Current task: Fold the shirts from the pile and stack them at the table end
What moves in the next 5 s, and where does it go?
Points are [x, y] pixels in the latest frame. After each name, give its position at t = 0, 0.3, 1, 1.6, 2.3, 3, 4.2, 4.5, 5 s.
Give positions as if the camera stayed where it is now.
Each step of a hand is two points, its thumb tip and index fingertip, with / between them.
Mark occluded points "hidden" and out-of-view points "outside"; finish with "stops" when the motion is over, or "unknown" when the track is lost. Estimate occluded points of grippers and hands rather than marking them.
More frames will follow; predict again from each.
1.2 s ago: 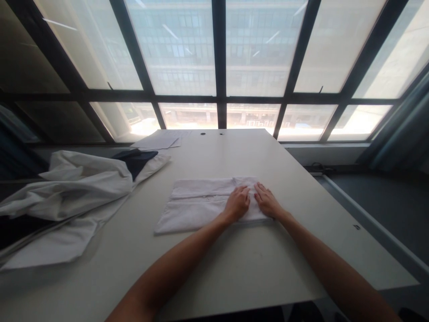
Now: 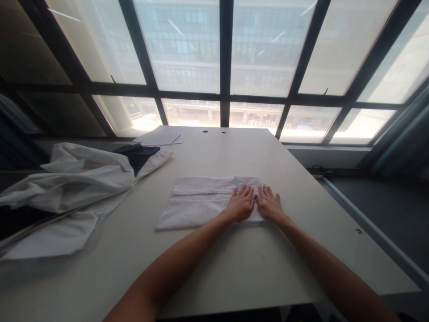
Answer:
left hand: [254, 200]/[255, 189] [254, 201]/[254, 189] [254, 202]/[255, 189] [245, 192]/[242, 182] stops
right hand: [256, 195]/[258, 187] [269, 187]/[269, 180] [257, 183]/[258, 177] [255, 183]/[254, 176] [245, 189]/[246, 181] [255, 186]/[257, 180] [262, 177]/[264, 172] [244, 191]/[242, 182] [245, 192]/[248, 184]

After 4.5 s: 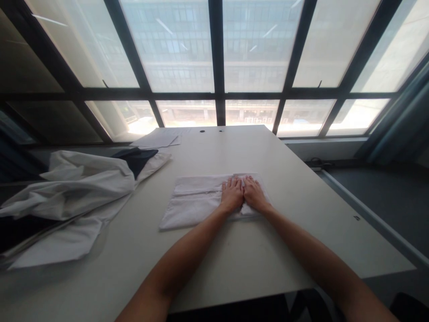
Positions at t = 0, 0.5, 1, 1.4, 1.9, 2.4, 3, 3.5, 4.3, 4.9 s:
left hand: [242, 188]/[242, 179] [243, 188]/[240, 179] [223, 188]/[220, 180] [213, 188]/[210, 180] [205, 187]/[205, 180] [172, 183]/[172, 180] [182, 183]/[182, 179] [183, 183]/[181, 181] [182, 182]/[183, 179] [182, 182]/[183, 178]
right hand: [244, 187]/[242, 179] [246, 188]/[248, 180] [247, 189]/[247, 180] [246, 188]/[247, 181] [238, 193]/[240, 181] [241, 188]/[242, 180] [246, 184]/[245, 177] [246, 185]/[245, 178] [188, 247]/[186, 234] [186, 233]/[174, 231]

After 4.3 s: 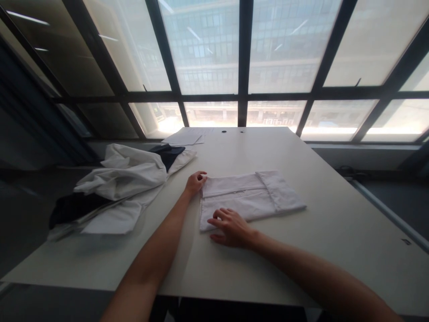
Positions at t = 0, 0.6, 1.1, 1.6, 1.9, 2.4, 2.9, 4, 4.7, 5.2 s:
white folded shirt: [244, 197] [246, 196] [258, 193] [265, 193] [264, 192] [265, 193] [264, 192] [264, 192] [263, 192] [260, 193]
left hand: [207, 177]/[207, 175] [206, 177]/[207, 174] [214, 165]/[217, 165] [245, 171]/[248, 171] [246, 172]/[250, 170] [245, 176]/[249, 172] [245, 177]/[252, 170] [235, 172]/[236, 168] [242, 216]/[251, 198] [228, 216]/[238, 205]
right hand: [212, 239]/[210, 226] [210, 226]/[200, 221] [240, 205]/[235, 203] [259, 207]/[262, 210] [266, 210]/[263, 205] [262, 207]/[265, 213] [268, 210]/[269, 214] [269, 212]/[269, 214] [268, 207]/[268, 210] [260, 213]/[260, 215]

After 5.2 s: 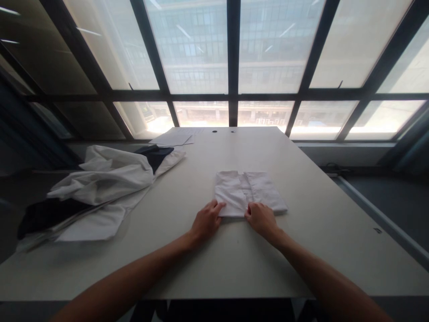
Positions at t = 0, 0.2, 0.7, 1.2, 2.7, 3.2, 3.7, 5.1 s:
white folded shirt: [248, 192] [248, 192] [238, 195] [241, 217] [240, 203] [240, 203] [243, 210] [242, 212]
left hand: [217, 216]/[227, 205] [217, 215]/[226, 209] [205, 203]/[219, 195] [206, 191]/[213, 183] [219, 162]/[215, 164] [219, 169]/[220, 167] [216, 194]/[220, 190] [239, 187]/[240, 175]
right hand: [248, 211]/[249, 213] [248, 210]/[249, 214] [252, 199]/[247, 192] [249, 203]/[252, 210] [240, 157]/[244, 159] [250, 161]/[251, 162] [257, 184]/[256, 184] [234, 178]/[231, 174]

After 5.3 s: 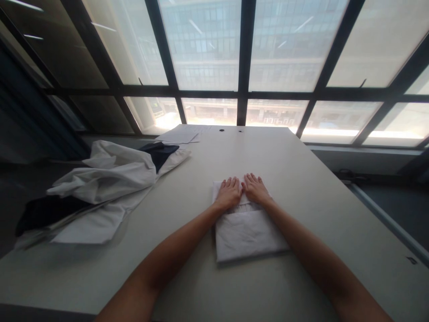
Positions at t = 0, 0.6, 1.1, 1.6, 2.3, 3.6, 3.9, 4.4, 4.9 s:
white folded shirt: [248, 221] [248, 217] [248, 218] [247, 217] [247, 216] [246, 214] [246, 210] [240, 196] [240, 197]
left hand: [240, 190]/[239, 180] [204, 176]/[207, 172] [225, 188]/[226, 182] [212, 177]/[217, 172] [222, 212]/[229, 200] [216, 240]/[241, 234] [225, 233]/[235, 227] [224, 188]/[225, 188] [221, 192]/[215, 184]
right hand: [243, 183]/[244, 176] [265, 172]/[261, 169] [255, 179]/[251, 173] [268, 174]/[265, 170] [268, 196]/[261, 185] [278, 234]/[267, 225] [280, 222]/[274, 218] [258, 181]/[261, 186] [261, 186]/[263, 180]

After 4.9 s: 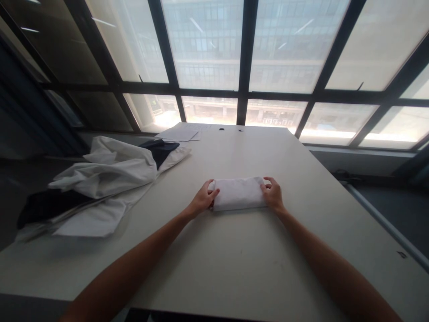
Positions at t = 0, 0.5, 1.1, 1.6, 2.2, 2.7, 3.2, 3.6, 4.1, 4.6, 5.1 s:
white folded shirt: [240, 194] [240, 195] [244, 194] [243, 195] [242, 196] [241, 195] [242, 193] [239, 186] [237, 186] [231, 195] [228, 194]
left hand: [222, 189]/[215, 181] [220, 197]/[215, 182] [231, 189]/[236, 177] [243, 192]/[244, 183] [238, 188]/[237, 181] [215, 181]/[219, 178] [228, 191]/[233, 185] [233, 194]/[226, 200] [246, 206]/[247, 211] [233, 198]/[238, 185] [219, 185]/[220, 178]
right hand: [261, 183]/[262, 179] [261, 184]/[262, 176] [266, 182]/[260, 175] [245, 189]/[246, 180] [246, 183]/[249, 175] [264, 175]/[262, 172] [234, 200]/[232, 195] [252, 191]/[245, 188] [243, 187]/[248, 180] [231, 190]/[231, 180] [238, 189]/[245, 181]

